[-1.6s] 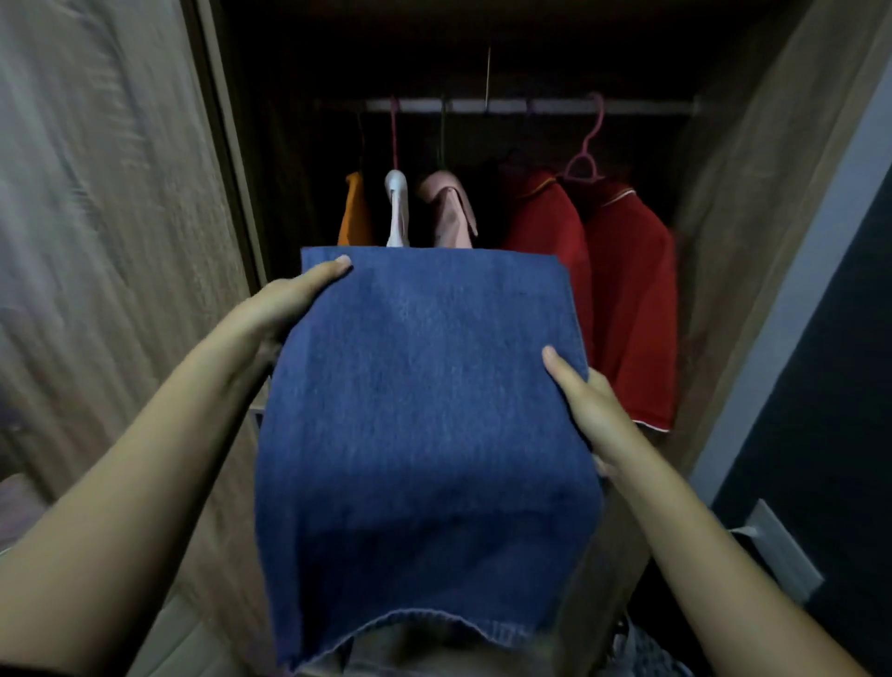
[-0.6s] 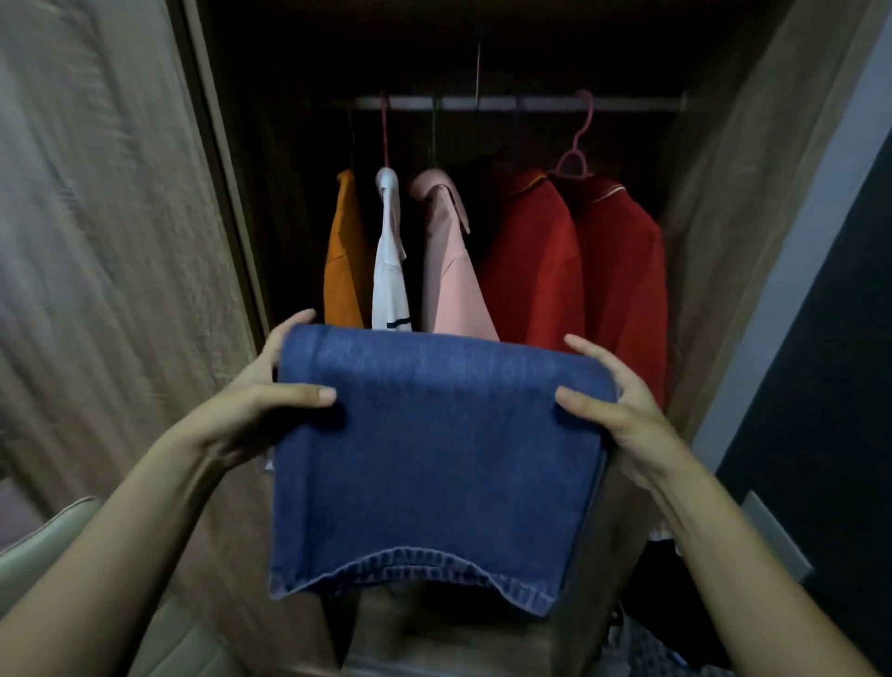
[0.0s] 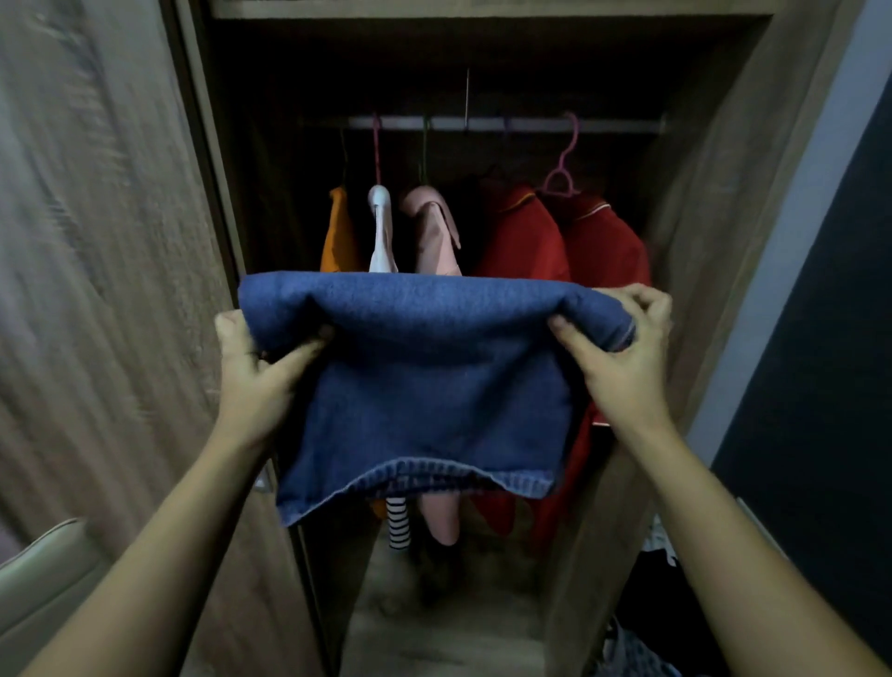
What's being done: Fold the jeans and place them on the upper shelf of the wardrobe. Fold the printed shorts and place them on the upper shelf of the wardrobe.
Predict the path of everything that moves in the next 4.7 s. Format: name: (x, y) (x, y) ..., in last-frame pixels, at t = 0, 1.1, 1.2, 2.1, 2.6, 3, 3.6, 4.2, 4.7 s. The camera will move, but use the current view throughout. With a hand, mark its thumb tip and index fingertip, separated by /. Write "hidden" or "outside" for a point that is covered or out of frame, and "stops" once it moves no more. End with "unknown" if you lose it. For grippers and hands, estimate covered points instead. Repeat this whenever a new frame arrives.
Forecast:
blue denim jeans: (432, 380) (494, 267) (498, 239) (544, 12) outside outside outside outside outside
left hand: (334, 333)/(301, 312) (410, 258)/(384, 220) (408, 211)/(385, 180) outside outside outside outside outside (240, 246)/(221, 224)
right hand: (551, 311)/(572, 302) (614, 251)/(611, 239) (612, 218)/(614, 202) outside (610, 14)/outside outside (729, 33)/outside outside (306, 236)/(301, 178)

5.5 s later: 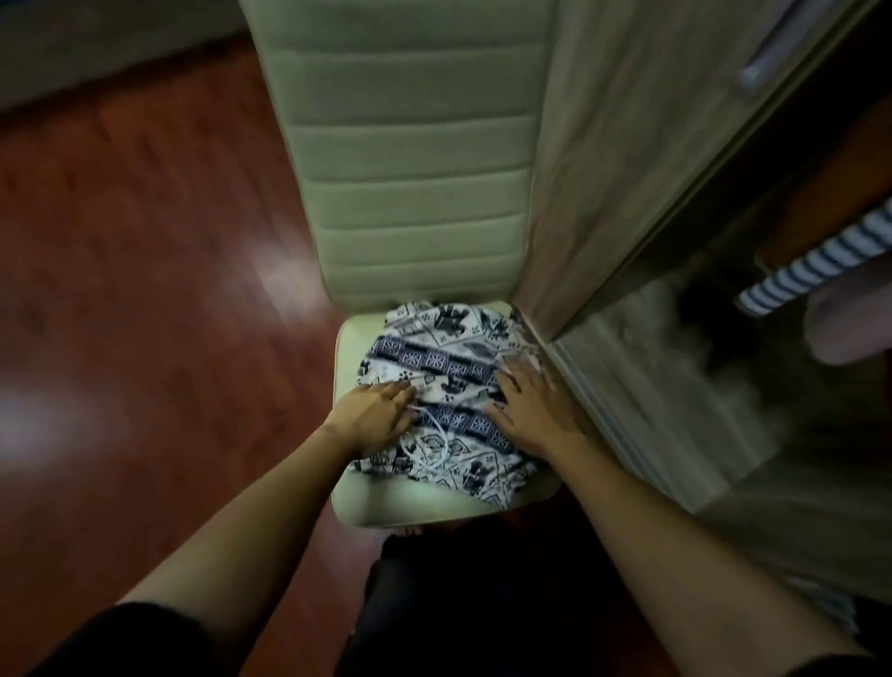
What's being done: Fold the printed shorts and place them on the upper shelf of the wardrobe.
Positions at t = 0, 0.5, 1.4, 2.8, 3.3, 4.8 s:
elephant-print shorts: (449, 398) (452, 393) (484, 313) (549, 166) (563, 95) (383, 382)
left hand: (417, 407)/(416, 375) (395, 474)/(418, 440) (399, 142)/(396, 97) outside unknown
right hand: (484, 400)/(496, 363) (460, 492)/(456, 454) (623, 181)/(545, 151) outside unknown

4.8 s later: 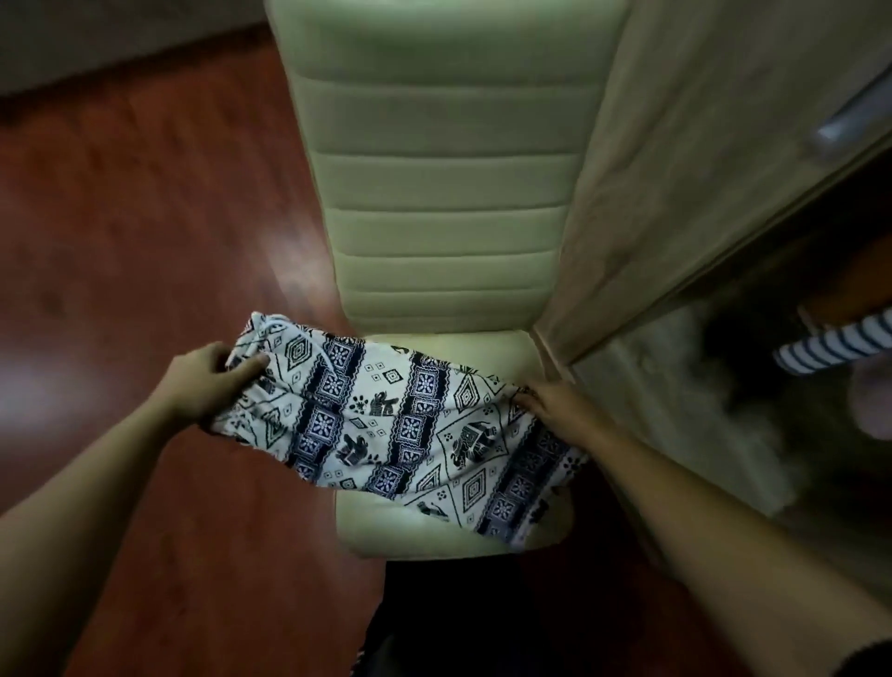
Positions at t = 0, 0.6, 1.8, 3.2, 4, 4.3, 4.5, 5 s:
elephant-print shorts: (397, 426) (421, 402) (442, 408) (447, 406) (442, 421) (437, 421) (448, 415) (447, 427)
left hand: (269, 354)/(238, 378) (347, 349)/(318, 344) (447, 417)/(426, 382) (469, 374)/(461, 347) (394, 389)/(369, 391) (425, 361)/(418, 351) (435, 399)/(439, 385) (415, 424)/(408, 405)
right hand: (505, 391)/(515, 394) (500, 428)/(502, 401) (518, 391)/(524, 363) (496, 387)/(492, 366) (491, 418)/(498, 379) (490, 432)/(492, 434) (525, 420)/(498, 427) (501, 414)/(503, 423)

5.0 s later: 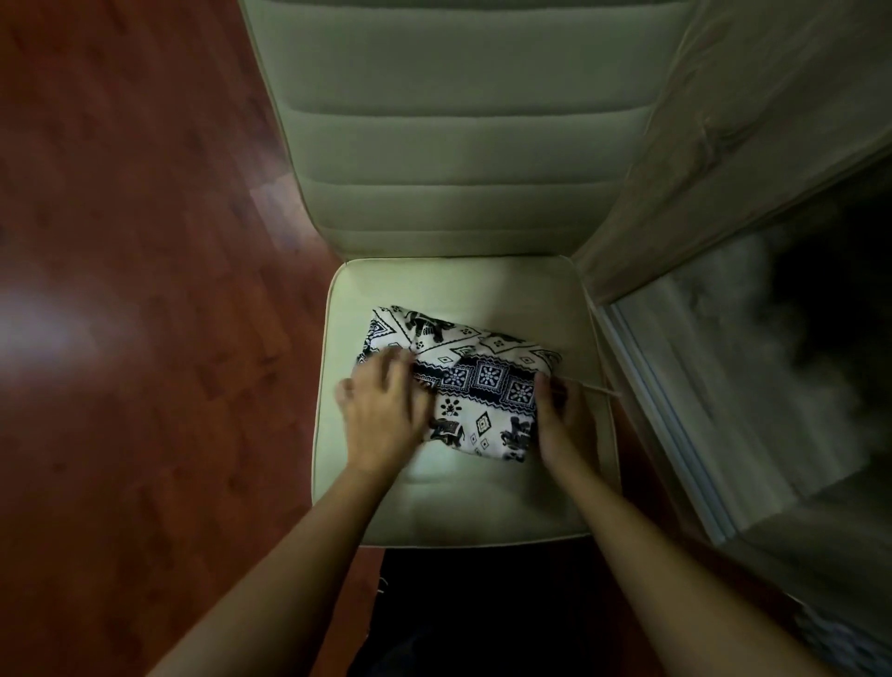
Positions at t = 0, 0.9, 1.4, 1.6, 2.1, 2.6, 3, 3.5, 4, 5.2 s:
elephant-print shorts: (460, 384) (473, 380) (475, 379) (473, 379) (474, 378) (465, 373) (470, 371) (471, 369) hidden hidden
left hand: (416, 380)/(405, 352) (463, 369)/(458, 324) (452, 320)/(440, 299) (430, 297)/(423, 284) (412, 287)/(396, 288) (429, 368)/(426, 328) (400, 383)/(361, 364) (399, 381)/(384, 370) outside unknown
right hand: (537, 368)/(536, 379) (509, 383)/(517, 343) (534, 355)/(567, 330) (554, 319)/(564, 313) (562, 323)/(578, 326) (488, 387)/(508, 342) (517, 395)/(570, 391) (521, 382)/(540, 361) unknown

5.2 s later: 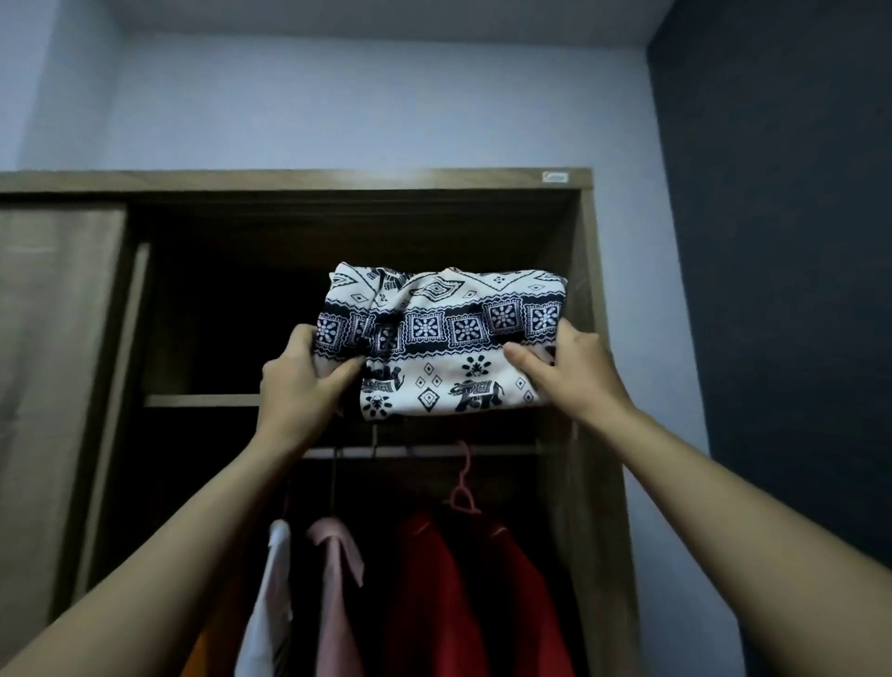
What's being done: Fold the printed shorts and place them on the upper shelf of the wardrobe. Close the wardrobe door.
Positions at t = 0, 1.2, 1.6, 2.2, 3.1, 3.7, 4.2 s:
elephant-print shorts: (440, 339) (459, 351) (458, 355) (448, 366) hidden hidden hidden
wooden sliding wardrobe door: (49, 405) (49, 405) (49, 405) (49, 405) outside outside outside
left hand: (360, 359)/(333, 345) (426, 315)/(412, 335) (428, 331)/(415, 344) (277, 468)/(282, 432) outside outside outside
right hand: (506, 344)/(536, 346) (489, 329)/(503, 324) (502, 340)/(513, 343) (327, 499)/(331, 474) outside outside outside

